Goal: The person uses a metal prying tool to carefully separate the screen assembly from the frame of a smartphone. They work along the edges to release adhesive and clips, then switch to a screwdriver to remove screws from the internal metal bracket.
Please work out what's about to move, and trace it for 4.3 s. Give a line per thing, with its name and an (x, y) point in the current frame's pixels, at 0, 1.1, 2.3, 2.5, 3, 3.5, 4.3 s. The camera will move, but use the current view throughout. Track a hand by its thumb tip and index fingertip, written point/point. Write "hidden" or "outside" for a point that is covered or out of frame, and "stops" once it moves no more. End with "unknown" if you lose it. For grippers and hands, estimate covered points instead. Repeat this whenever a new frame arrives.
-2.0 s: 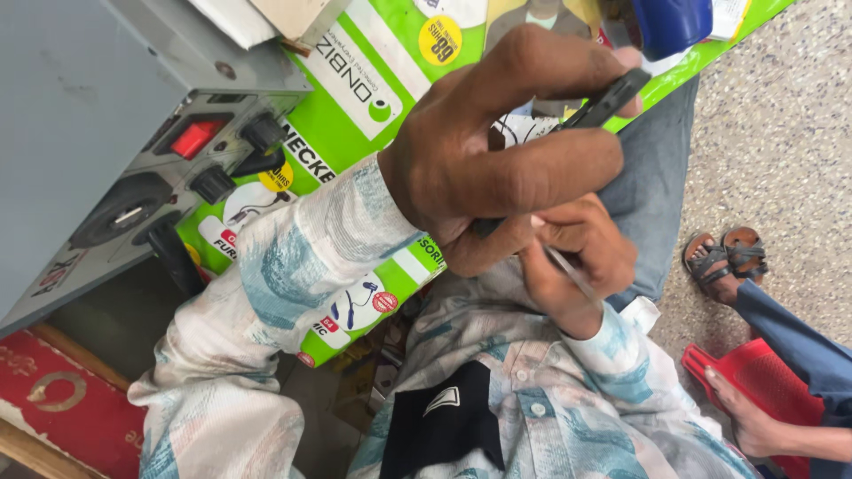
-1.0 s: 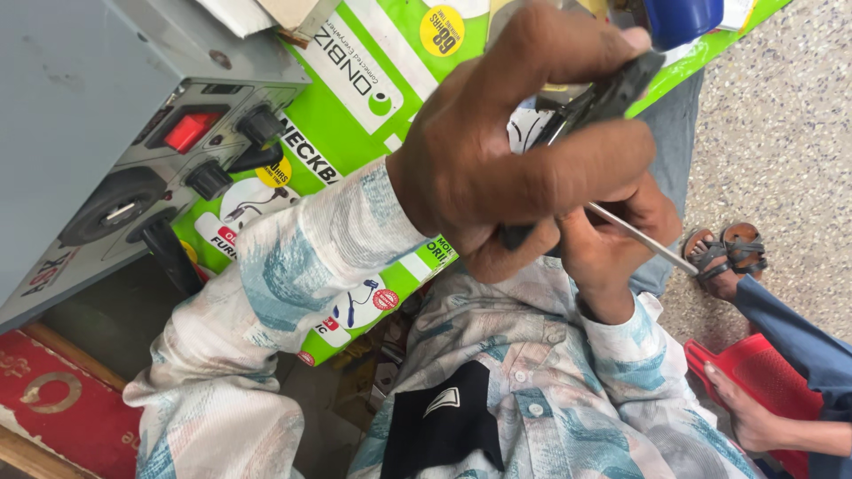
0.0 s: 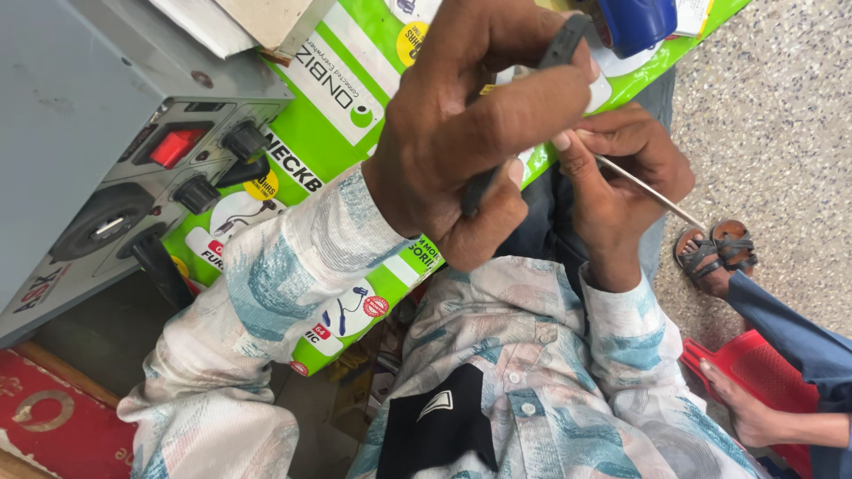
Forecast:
smartphone frame: (532, 87) (533, 150) (539, 223) (516, 222) (500, 192) (500, 170) (498, 175)
metal tweezers: (632, 178) (773, 241) (727, 224) (673, 212) (834, 197) (740, 149) (658, 161)
left hand: (520, 176)/(582, 89) (516, 152)/(369, 23) (602, 202)/(601, 182) (584, 193)/(581, 178) (561, 155)/(562, 151) (548, 138)/(516, 129) (553, 143)/(516, 132)
right hand: (569, 133)/(591, 149) (722, 200)/(708, 164) (648, 161)/(667, 130) (643, 141)/(656, 128) outside/(815, 115) (713, 132)/(690, 124) (587, 122)/(616, 128)

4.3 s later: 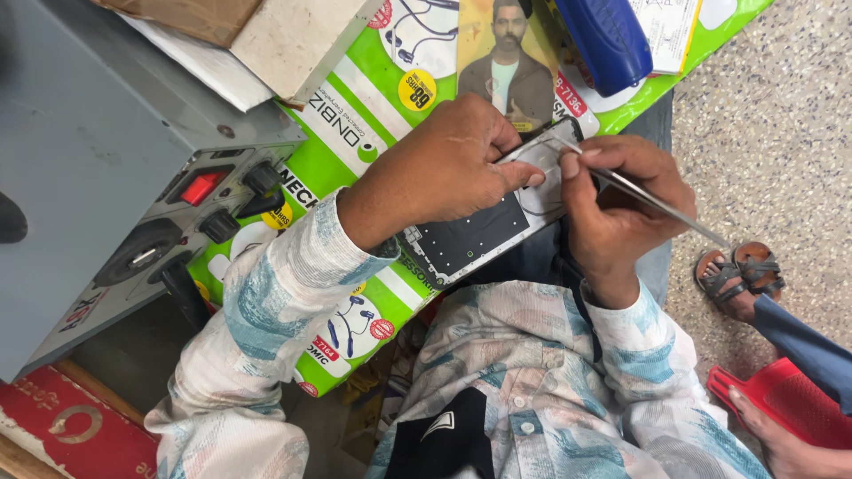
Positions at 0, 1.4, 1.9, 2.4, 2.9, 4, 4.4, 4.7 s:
metal tweezers: (636, 192) (645, 191) (646, 186) (643, 185) (651, 199) (678, 217) (671, 222) (652, 186)
left hand: (538, 178)/(506, 168) (533, 176)/(509, 166) (538, 174)/(509, 166) (535, 174)/(498, 175) (537, 171)/(497, 167) (524, 163)/(503, 164) (520, 167)/(499, 175) (534, 158)/(500, 148)
right hand: (569, 157)/(596, 163) (590, 137)/(607, 135) (600, 139)/(611, 141) (575, 139)/(589, 144) (600, 143)/(611, 151) (614, 171)/(640, 186) (603, 164)/(618, 184) (591, 142)/(604, 159)

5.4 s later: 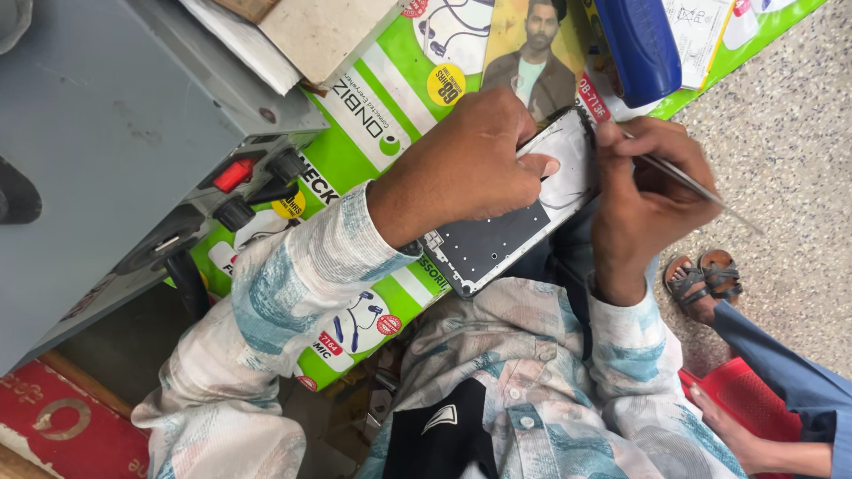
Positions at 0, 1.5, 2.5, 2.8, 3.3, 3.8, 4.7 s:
smartphone frame: (510, 202) (491, 233) (487, 238) (487, 236) (482, 237) (488, 230) (483, 230)
metal tweezers: (672, 170) (656, 243) (640, 210) (645, 190) (633, 187) (675, 176) (642, 195)
left hand: (550, 166)/(513, 152) (521, 167)/(513, 149) (527, 181)/(510, 173) (524, 187)/(496, 184) (525, 181)/(504, 174) (522, 172)/(507, 165) (517, 172)/(504, 163)
right hand: (612, 125)/(627, 143) (597, 200)/(631, 203) (572, 164)/(594, 175) (575, 149)/(596, 162) (557, 152)/(581, 166) (585, 145)/(609, 152) (590, 166)/(615, 170)

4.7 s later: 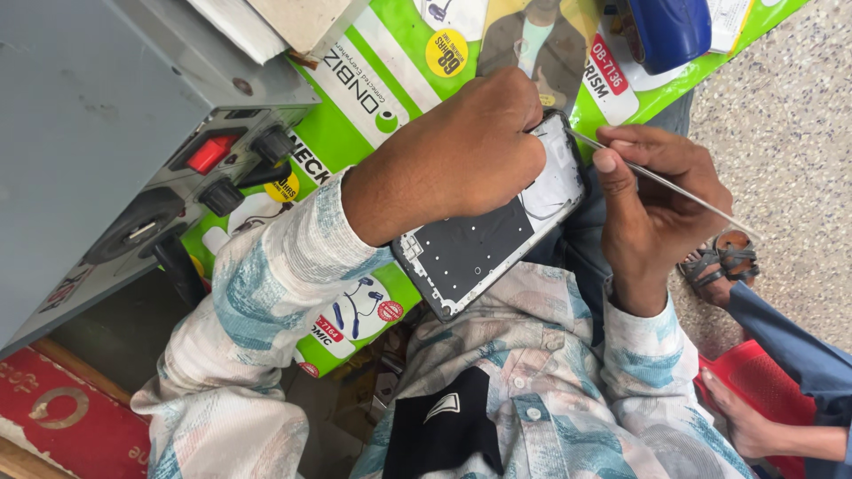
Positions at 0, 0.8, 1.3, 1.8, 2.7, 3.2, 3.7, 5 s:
metal tweezers: (662, 181) (700, 121) (692, 172) (681, 130) (670, 133) (705, 133) (706, 116) (702, 136)
right hand: (605, 149)/(633, 153) (603, 108)/(633, 109) (614, 129)/(635, 138) (595, 109)/(619, 115) (574, 108)/(599, 115) (612, 106)/(637, 120) (614, 100)/(635, 117) (617, 106)/(635, 126)

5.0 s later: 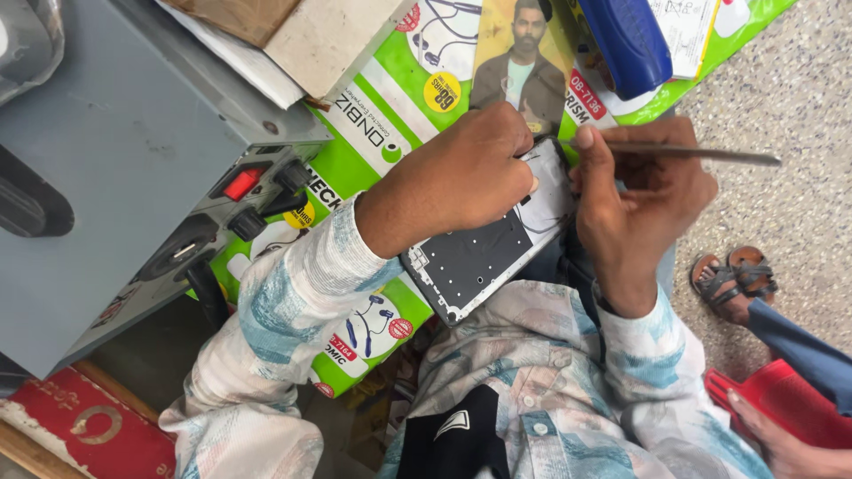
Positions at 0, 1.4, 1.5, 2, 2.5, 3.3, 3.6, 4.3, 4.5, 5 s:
metal tweezers: (666, 150) (648, 143) (637, 164) (658, 119) (631, 161) (649, 187) (638, 187) (634, 177) (630, 175) (640, 181)
right hand: (589, 129)/(608, 145) (569, 130)/(589, 145) (553, 140)/(575, 156) (571, 117)/(594, 131) (557, 125)/(582, 139) (592, 159)/(617, 156) (584, 163)/(606, 158) (581, 156)/(646, 170) (580, 153)/(643, 168) (588, 148)/(633, 172)

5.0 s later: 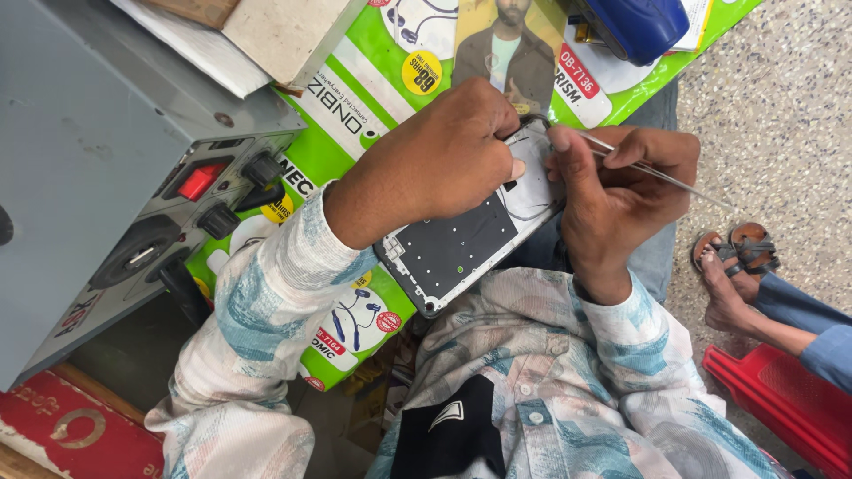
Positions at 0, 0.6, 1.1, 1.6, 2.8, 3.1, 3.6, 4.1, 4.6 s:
smartphone frame: (469, 217) (476, 219) (472, 218) (474, 218) (458, 184) stops
metal tweezers: (632, 162) (662, 149) (653, 121) (651, 130) (655, 179) (655, 180) (651, 181) stops
left hand: (515, 164)/(502, 138) (507, 174)/(489, 164) (504, 165)/(492, 154) (505, 167)/(493, 156) (500, 143)/(492, 63) (502, 142)/(494, 62) (497, 136)/(497, 58) (499, 137)/(500, 61) (497, 129)/(499, 60)
right hand: (576, 128)/(625, 153) (585, 108)/(624, 142) (577, 98)/(626, 130) (576, 98)/(623, 131) (602, 142)/(639, 166) (598, 142)/(640, 166) (593, 143)/(639, 169) (574, 129)/(616, 166) (574, 123)/(613, 163)

